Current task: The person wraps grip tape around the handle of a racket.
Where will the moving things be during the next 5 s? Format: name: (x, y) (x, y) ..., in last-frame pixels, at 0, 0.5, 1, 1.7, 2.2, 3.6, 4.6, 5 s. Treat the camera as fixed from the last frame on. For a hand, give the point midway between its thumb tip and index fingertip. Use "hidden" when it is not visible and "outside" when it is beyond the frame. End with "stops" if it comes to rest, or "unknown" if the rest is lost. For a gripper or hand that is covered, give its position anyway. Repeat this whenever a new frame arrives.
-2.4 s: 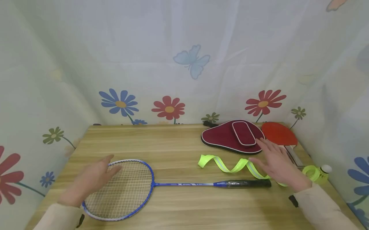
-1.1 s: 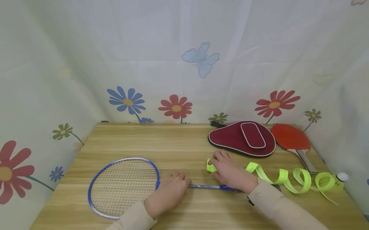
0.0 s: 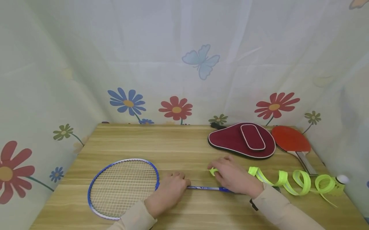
blue badminton racket: (182, 187) (182, 187) (182, 187) (182, 187) (181, 187) (164, 173) (178, 125) (205, 88)
neon yellow grip tape: (279, 179) (272, 182) (272, 182) (272, 182) (272, 182) (284, 185) (287, 195) (241, 188)
left hand: (183, 184) (179, 182) (162, 182) (166, 183) (169, 184) (144, 162) (178, 129) (207, 145)
right hand: (208, 170) (270, 150) (294, 156) (298, 159) (281, 160) (208, 164) (200, 169) (209, 146)

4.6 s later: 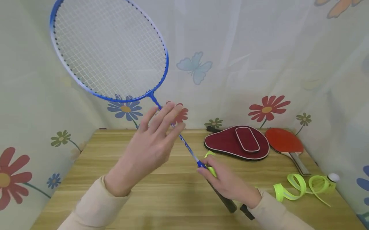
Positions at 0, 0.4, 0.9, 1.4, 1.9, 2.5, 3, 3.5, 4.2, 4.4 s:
blue badminton racket: (173, 126) (198, 90) (211, 67) (203, 63) (212, 62) (210, 61) (208, 60) (206, 61) (202, 64) (203, 64)
neon yellow grip tape: (278, 191) (235, 186) (226, 175) (225, 173) (224, 170) (226, 169) (225, 166) stops
left hand: (172, 129) (200, 144) (207, 145) (195, 139) (192, 141) stops
right hand: (195, 169) (204, 146) (201, 134) (208, 132) (202, 143) (202, 142) (205, 138) stops

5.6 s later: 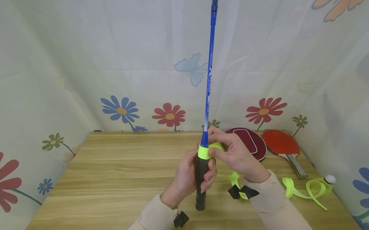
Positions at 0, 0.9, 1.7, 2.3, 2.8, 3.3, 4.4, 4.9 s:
blue badminton racket: (210, 67) (229, 69) (206, 69) (207, 68) (209, 69) (211, 72) (201, 69) (200, 70)
neon yellow grip tape: (234, 177) (236, 176) (224, 172) (224, 170) (222, 171) (221, 175) (219, 168) (217, 174)
left hand: (202, 157) (201, 143) (198, 142) (198, 143) (200, 147) (202, 152) (196, 148) (195, 147)
right hand: (199, 148) (200, 141) (199, 140) (200, 141) (203, 144) (199, 149) (195, 143) (196, 141)

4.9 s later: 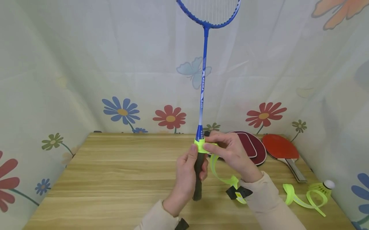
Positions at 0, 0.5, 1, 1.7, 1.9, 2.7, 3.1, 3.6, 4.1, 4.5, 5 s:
blue badminton racket: (204, 73) (203, 76) (203, 76) (203, 78) (201, 77) (200, 80) (209, 77) (205, 77) (200, 80) (195, 81) (197, 80)
neon yellow grip tape: (219, 177) (219, 177) (219, 177) (219, 176) (219, 176) (219, 177) (224, 172) (227, 173) stops
left hand: (197, 150) (197, 151) (197, 152) (197, 152) (199, 152) (194, 158) (207, 154) (199, 150) (197, 151) stops
right hand: (199, 144) (199, 145) (200, 146) (201, 146) (201, 147) (197, 152) (200, 149) stops

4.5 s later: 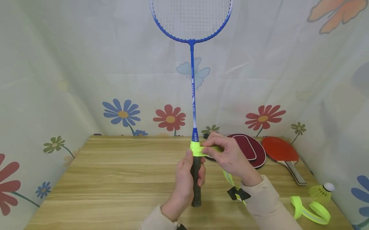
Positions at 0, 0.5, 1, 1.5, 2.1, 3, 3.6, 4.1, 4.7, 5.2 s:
blue badminton racket: (193, 84) (195, 83) (195, 83) (197, 83) (208, 79) (198, 84) (194, 85) stops

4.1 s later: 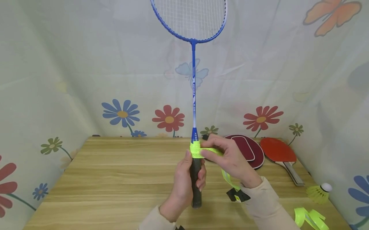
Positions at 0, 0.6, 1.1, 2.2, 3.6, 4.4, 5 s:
blue badminton racket: (194, 83) (192, 83) (193, 83) (199, 79) (198, 76) (192, 77) (188, 79)
left hand: (193, 155) (192, 155) (192, 156) (206, 157) (201, 158) stops

